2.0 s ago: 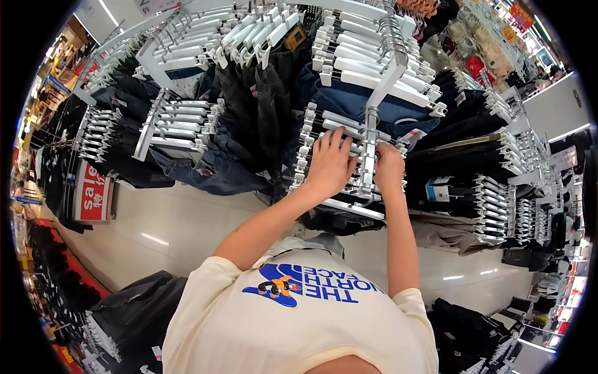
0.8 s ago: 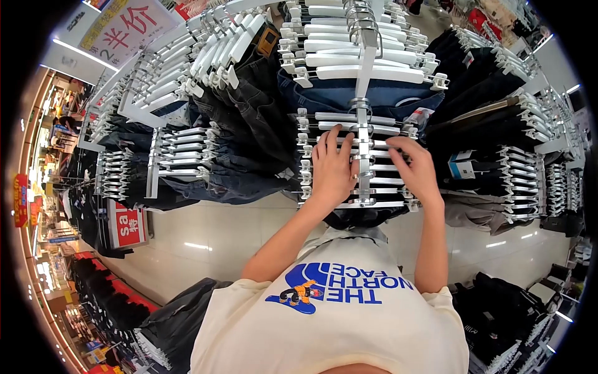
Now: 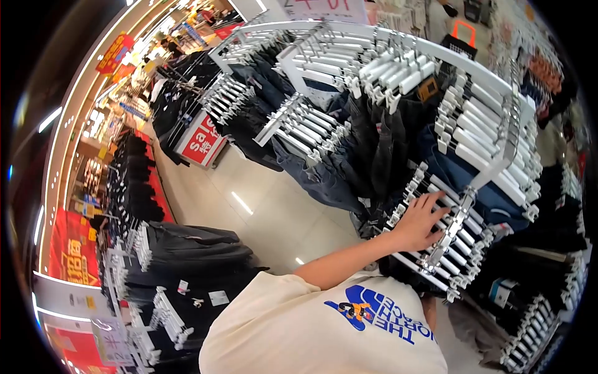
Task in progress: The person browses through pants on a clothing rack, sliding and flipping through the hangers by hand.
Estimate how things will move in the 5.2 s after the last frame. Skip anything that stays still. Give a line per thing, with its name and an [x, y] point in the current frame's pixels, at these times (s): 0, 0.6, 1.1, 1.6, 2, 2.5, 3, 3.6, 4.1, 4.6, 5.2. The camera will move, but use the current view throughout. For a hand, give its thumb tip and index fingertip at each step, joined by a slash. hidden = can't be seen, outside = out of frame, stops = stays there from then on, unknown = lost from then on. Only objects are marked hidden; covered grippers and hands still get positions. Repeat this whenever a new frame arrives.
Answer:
dark pants on white clip hanger: [425, 275] [425, 275] [425, 275] [425, 275] [425, 275] [425, 275] [425, 275] [423, 271] [413, 279] [417, 283] [417, 283]
dark pants on white clip hanger: [439, 271] [439, 271] [439, 271] [439, 271] [439, 271] [439, 271] [439, 271] [439, 271] [439, 271] [429, 271] [422, 273]
left hand: [437, 234]/[448, 209] [436, 234]/[448, 209] [434, 233]/[446, 208] [432, 232]/[443, 205] [426, 225]/[439, 209] [416, 232]/[433, 215] [412, 238]/[424, 211] [403, 244]/[410, 235] [396, 257]/[404, 247] stops
right hand: [434, 297]/[440, 292] [443, 291]/[448, 286] [444, 289]/[449, 284] [475, 281]/[475, 275] [478, 285]/[481, 280] [454, 257]/[464, 252] [448, 264]/[463, 253] [446, 267]/[456, 257] [440, 276]/[449, 267] [439, 283]/[443, 277] [437, 282]/[441, 277]

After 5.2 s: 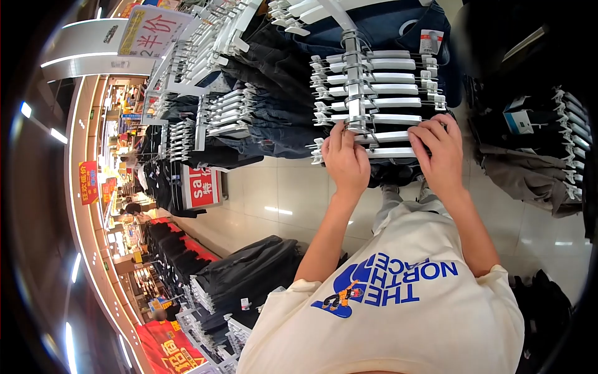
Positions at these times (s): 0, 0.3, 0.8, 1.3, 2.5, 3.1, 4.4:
dark pants on white clip hanger: [376, 78] [376, 78] [376, 78] [376, 78] [376, 78] [373, 78] [366, 85]
left hand: [355, 145]/[355, 132] [357, 145]/[355, 134] [354, 143]/[352, 125] [354, 136]/[350, 118] [350, 112]/[349, 107] [355, 112]/[348, 81] [350, 94]/[345, 81]
right hand: [414, 138]/[413, 129] [413, 134]/[410, 118] [411, 139]/[410, 128] [411, 131]/[409, 110] [402, 120]/[404, 94] [395, 106]/[400, 82] [389, 93]/[393, 71]

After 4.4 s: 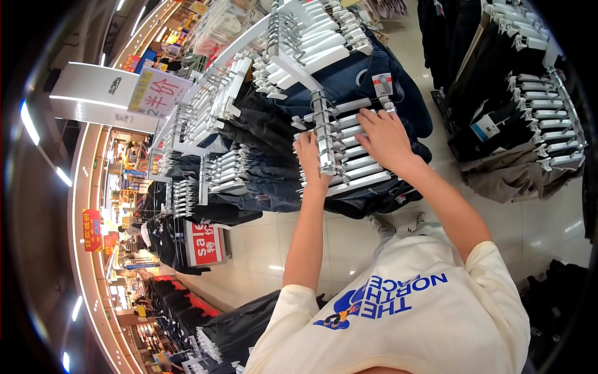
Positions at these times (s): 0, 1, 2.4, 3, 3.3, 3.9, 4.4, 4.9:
left hand: [328, 143]/[323, 132] [329, 137]/[321, 128] [327, 131]/[316, 119] [318, 129]/[319, 122] [316, 126]/[316, 121] [318, 128]/[316, 122] [321, 133]/[318, 121] [321, 135]/[319, 122]
right hand: [360, 136]/[360, 116] [351, 133]/[355, 114] [348, 131]/[350, 108] [346, 131]/[348, 107] [344, 130]/[348, 107] [352, 127]/[348, 119] [430, 207]/[432, 209] [418, 210]/[417, 213]

